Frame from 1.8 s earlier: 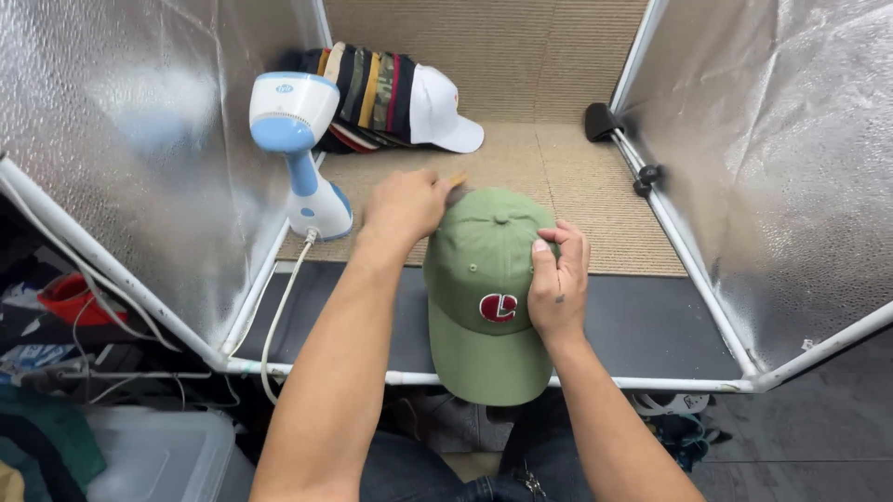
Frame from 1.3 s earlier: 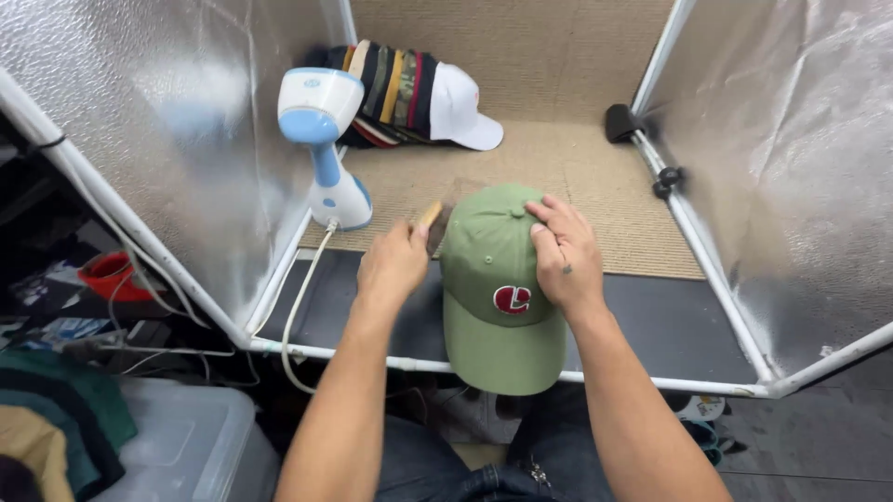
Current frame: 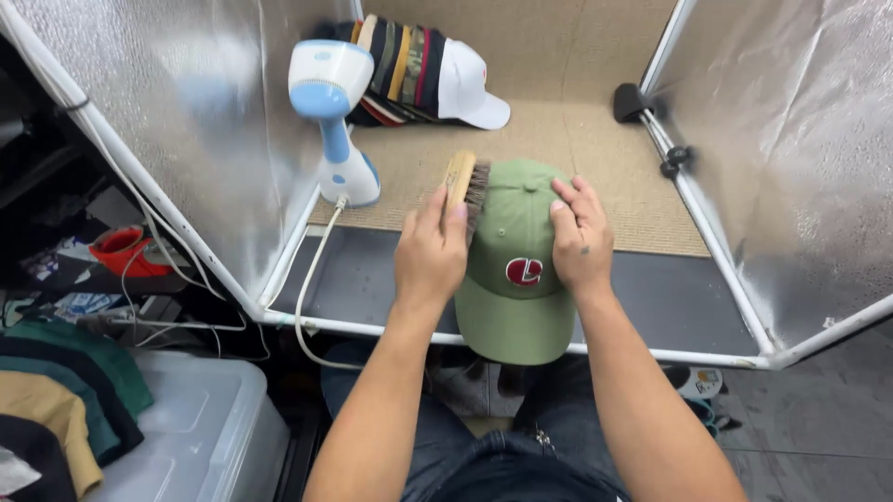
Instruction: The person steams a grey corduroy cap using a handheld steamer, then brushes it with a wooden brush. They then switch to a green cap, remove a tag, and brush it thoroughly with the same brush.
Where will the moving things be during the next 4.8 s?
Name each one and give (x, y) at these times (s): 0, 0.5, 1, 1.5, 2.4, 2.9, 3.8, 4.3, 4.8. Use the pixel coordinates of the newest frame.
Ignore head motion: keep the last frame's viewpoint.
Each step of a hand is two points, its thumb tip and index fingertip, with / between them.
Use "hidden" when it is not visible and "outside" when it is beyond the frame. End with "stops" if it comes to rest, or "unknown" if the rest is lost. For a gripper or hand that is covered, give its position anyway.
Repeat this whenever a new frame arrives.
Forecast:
wooden brush: (465, 190) (509, 141) (493, 153) (476, 164) (469, 229) (530, 256) (476, 298) (495, 286) (589, 307)
left hand: (459, 202)/(444, 188) (510, 157)/(488, 145) (465, 183)/(456, 188) (461, 194)/(461, 178) (469, 260)/(446, 224) (523, 295)/(514, 256) (474, 300)/(484, 290) (448, 309)/(484, 295) (467, 309)/(466, 296)
right hand: (557, 204)/(556, 180) (557, 202)/(561, 180) (507, 263)/(536, 227) (546, 253)/(545, 221) (567, 245)/(559, 216) (543, 278)/(552, 219) (486, 325)/(477, 298) (500, 319)/(504, 288) (600, 344)/(604, 306)

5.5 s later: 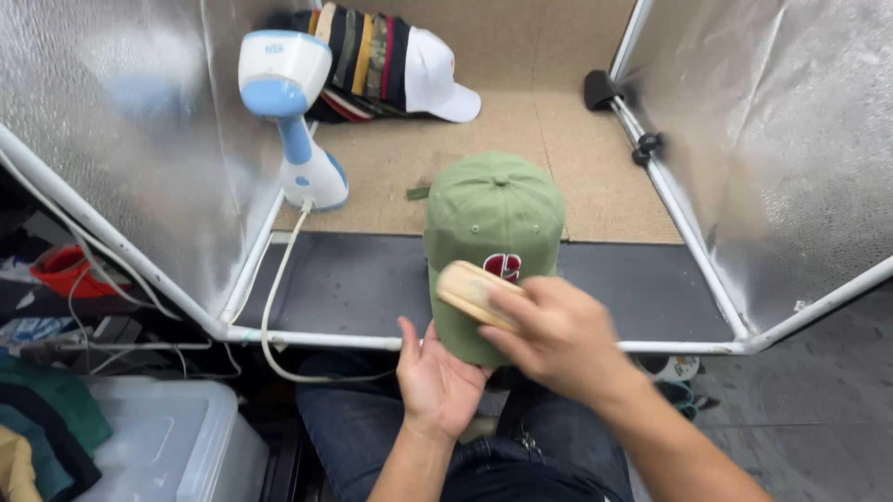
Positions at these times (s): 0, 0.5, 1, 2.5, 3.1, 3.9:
wooden brush: (479, 294) (586, 302) (577, 262) (572, 246) (516, 213) (559, 194)
left hand: (402, 317)/(456, 296) (445, 314)/(439, 297) (453, 316)/(450, 298) stops
right hand: (487, 329)/(495, 297) (600, 339)/(597, 301) (587, 280)/(585, 242) (578, 257)/(582, 253) (525, 251)/(532, 210) (578, 210)/(580, 181)

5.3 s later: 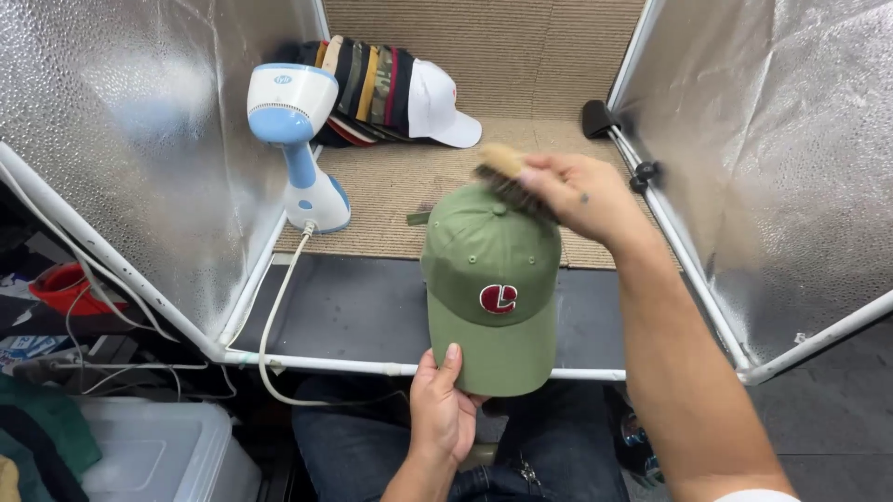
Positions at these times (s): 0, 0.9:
right hand: (527, 177)/(521, 165) (523, 164)/(517, 186)

